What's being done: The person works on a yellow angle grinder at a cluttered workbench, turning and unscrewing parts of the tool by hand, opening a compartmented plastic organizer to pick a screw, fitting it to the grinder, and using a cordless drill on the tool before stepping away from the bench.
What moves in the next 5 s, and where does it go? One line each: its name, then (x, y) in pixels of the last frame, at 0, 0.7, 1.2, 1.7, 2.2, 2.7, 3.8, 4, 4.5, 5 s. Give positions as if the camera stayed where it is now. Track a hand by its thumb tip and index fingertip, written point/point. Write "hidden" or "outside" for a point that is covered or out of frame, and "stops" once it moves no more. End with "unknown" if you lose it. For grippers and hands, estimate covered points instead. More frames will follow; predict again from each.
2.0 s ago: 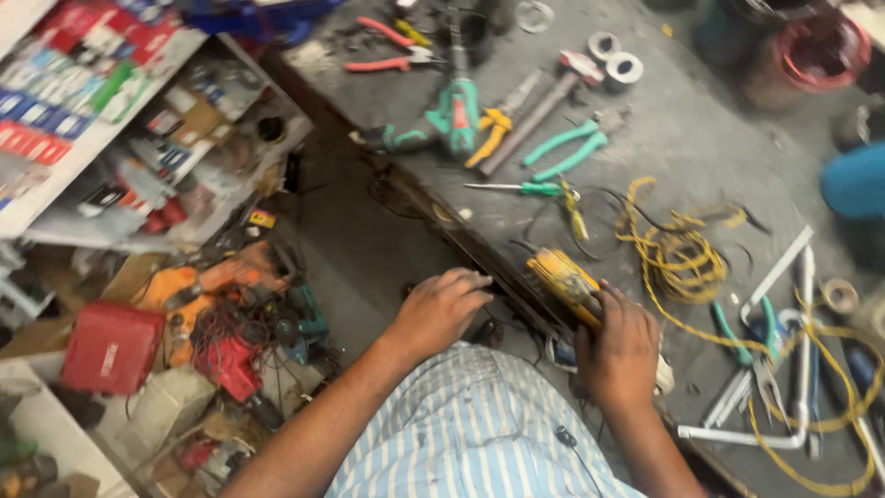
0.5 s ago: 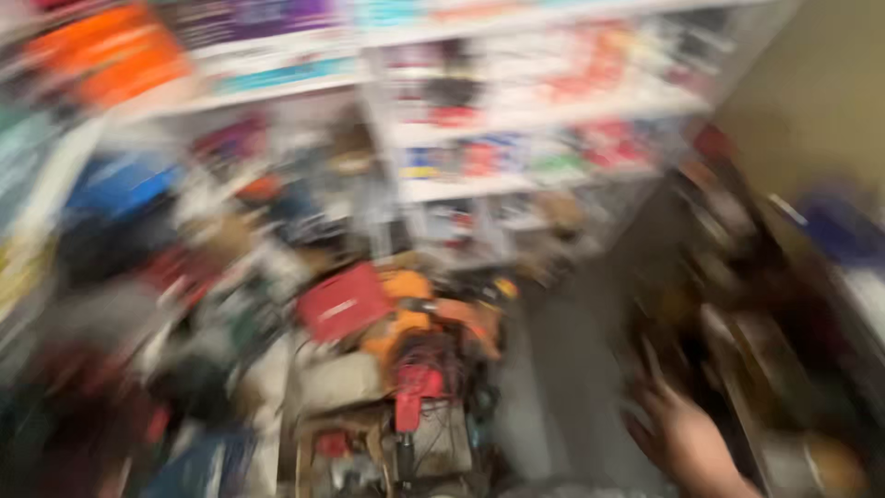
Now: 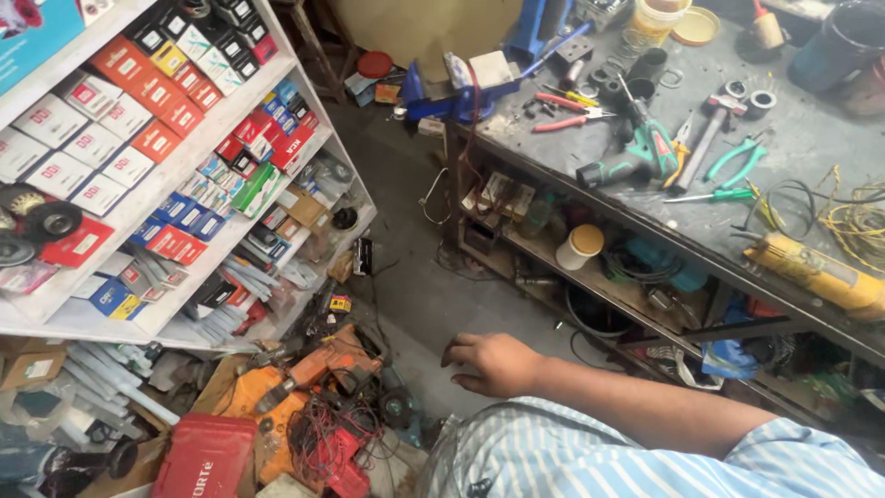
clear compartment organizer box: hidden (668, 241) (782, 187) (766, 191) (776, 187) (801, 163) stops
clear plastic lid with yellow sticker: hidden (690, 226) (800, 177) (780, 178) (792, 173) (796, 111) (678, 70) (666, 72) (626, 86) (631, 83)
right hand: (461, 385)/(449, 366) (821, 260)/(714, 244) (818, 237)/(861, 206) (878, 156)/outside (882, 148)/outside outside (836, 166)/(846, 150) (781, 155)/(793, 139) (733, 185)/(739, 170) (751, 178)/(755, 182)

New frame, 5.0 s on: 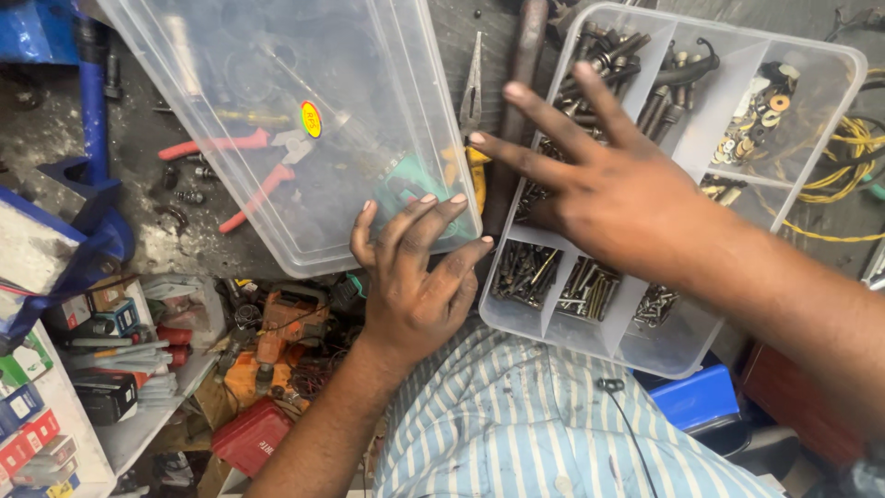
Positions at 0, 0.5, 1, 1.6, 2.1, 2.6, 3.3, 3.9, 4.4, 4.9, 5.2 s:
clear compartment organizer box: (664, 190) (664, 190) (664, 190) (664, 190) (664, 190) (664, 190) (664, 190) (650, 221) (630, 209) (646, 251) (709, 359)
clear plastic lid with yellow sticker: (295, 100) (295, 103) (294, 106) (296, 108) (299, 103) (402, 115) (604, 202) (646, 212) (626, 202) (642, 245) (710, 355)
left hand: (468, 256)/(482, 246) (443, 265)/(455, 251) (446, 261)/(460, 251) (440, 260)/(452, 251) (310, 207)/(185, 178) (335, 229)/(313, 166) (514, 260)/(496, 207) (544, 218)/(512, 198) (525, 217)/(509, 173) (531, 279)/(508, 234) (606, 340)/(539, 198)
right hand: (591, 227)/(598, 228) (582, 204)/(592, 205) (576, 198)/(579, 205) (558, 200)/(565, 193) (581, 237)/(572, 221) (815, 261)/(827, 242) (746, 300)/(789, 214) (729, 226)/(816, 165) (720, 229)/(744, 195) (739, 258)/(716, 202) (818, 376)/(831, 213)

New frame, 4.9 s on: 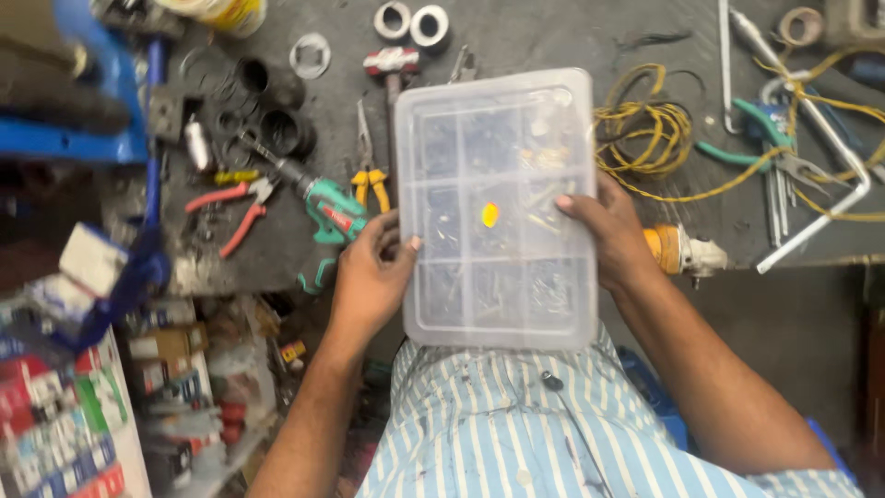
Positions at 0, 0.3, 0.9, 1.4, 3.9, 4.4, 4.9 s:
clear compartment organizer box: (498, 213) (509, 264) (427, 431) outside hidden hidden hidden
clear plastic lid with yellow sticker: (495, 209) (508, 259) (425, 424) outside hidden hidden hidden
left hand: (411, 245)/(397, 218) (362, 218)/(333, 150) (331, 476)/(259, 399) outside outside outside (527, 324)/(545, 308)
right hand: (564, 203)/(558, 172) (591, 260)/(595, 147) (402, 317)/(367, 302) outside/(329, 480) unknown

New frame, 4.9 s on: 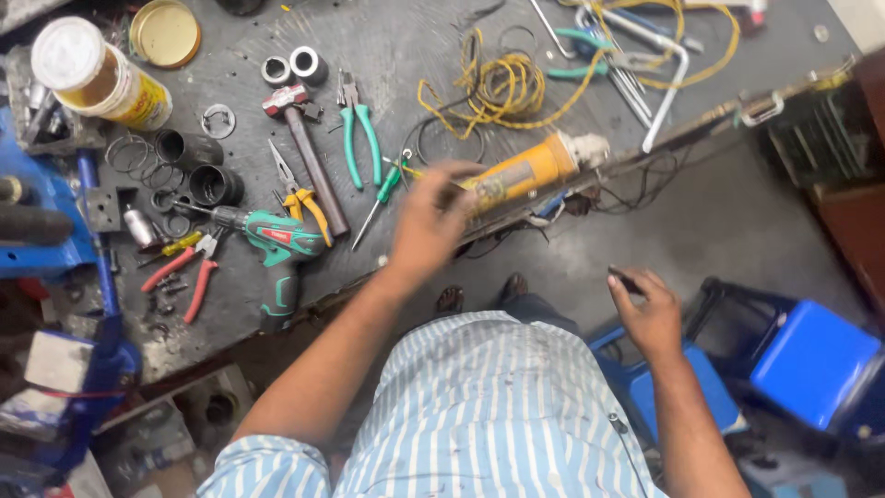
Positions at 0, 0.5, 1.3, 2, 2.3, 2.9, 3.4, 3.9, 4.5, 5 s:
left hand: (469, 200)/(476, 176) (327, 149)/(322, 134) (290, 161)/(279, 146) (484, 161)/(494, 155) (494, 164)/(492, 163) (474, 176)/(476, 163) (478, 198)/(486, 181) (483, 194)/(480, 180) (480, 195)/(482, 173) (308, 272)/(220, 227)
right hand: (611, 279)/(615, 266) (625, 151)/(625, 142) (503, 106)/(504, 76) (535, 86)/(527, 48) (526, 167)/(525, 152) (493, 208)/(493, 191) (494, 206)/(496, 187) (493, 205)/(497, 185) (493, 204)/(501, 184) (485, 182)/(484, 170)

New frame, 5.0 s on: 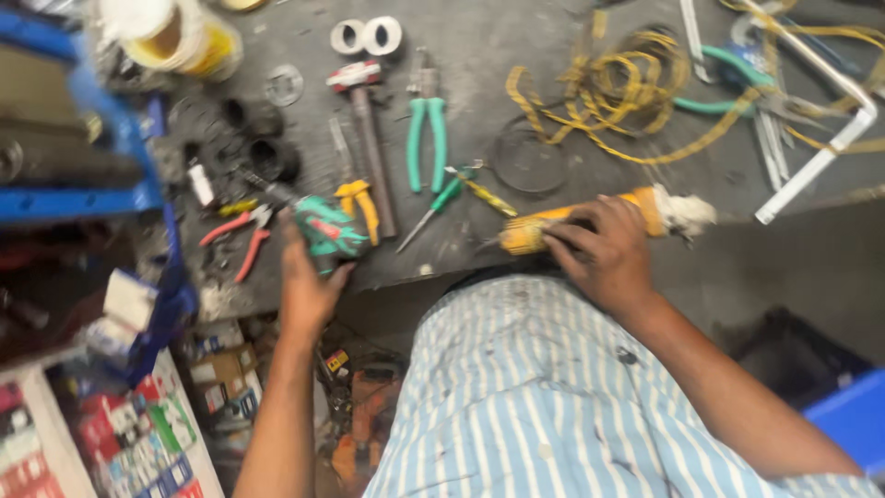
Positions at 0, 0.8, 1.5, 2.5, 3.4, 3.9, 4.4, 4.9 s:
yellow angle grinder: (602, 221) (605, 221) (608, 219) (609, 217) (612, 216) (584, 231) (594, 226) (645, 220)
teal cordless drill: (325, 228) (427, 280) (459, 289) (499, 268) (443, 249) (322, 257) stops
left hand: (353, 268)/(277, 215) (438, 314)/(442, 252) (445, 335)/(501, 237) (463, 307)/(549, 218) (451, 294)/(493, 192) (318, 297)/(302, 243) (403, 263)/(404, 227) (623, 262)/(576, 261)
right hand: (549, 239)/(551, 228) (539, 241)/(554, 230) (543, 240)/(554, 229) (539, 238)/(556, 226) (553, 247)/(562, 211) (553, 221)/(564, 209) (547, 294)/(546, 275) (707, 254)/(624, 214)

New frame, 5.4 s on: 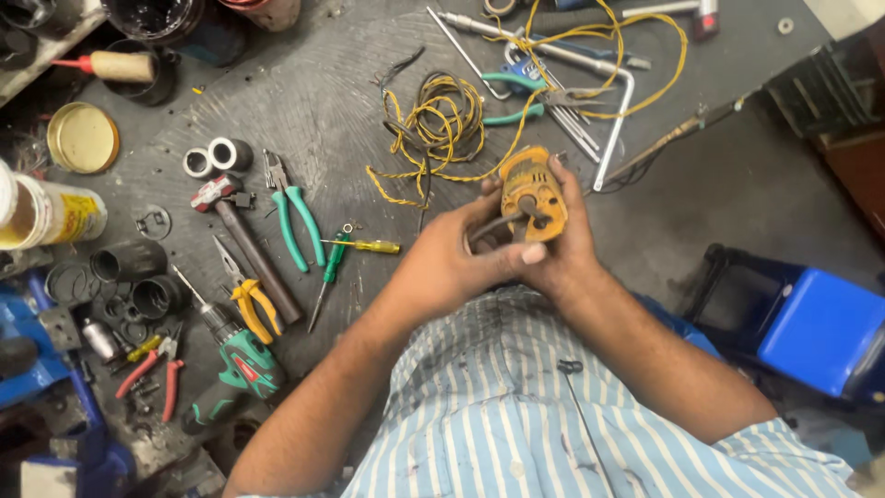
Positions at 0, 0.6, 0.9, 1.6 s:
yellow angle grinder: (532, 194) (571, 208) (855, 168) (781, 300)
tangled yellow and black cord: (440, 122) (440, 122) (440, 116) (581, 57)
left hand: (530, 245)/(523, 207) (492, 251)/(501, 206) (484, 202)/(443, 93) (586, 76)/(618, 32)
right hand: (559, 160)/(502, 179) (598, 174)/(541, 209) outside/(872, 115) (796, 311)/(788, 271)

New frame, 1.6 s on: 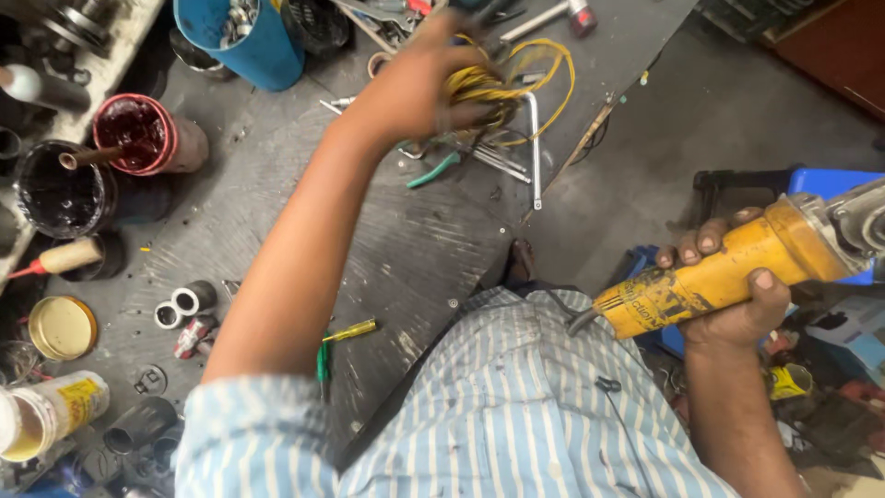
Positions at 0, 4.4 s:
left hand: (482, 122)/(494, 74) outside

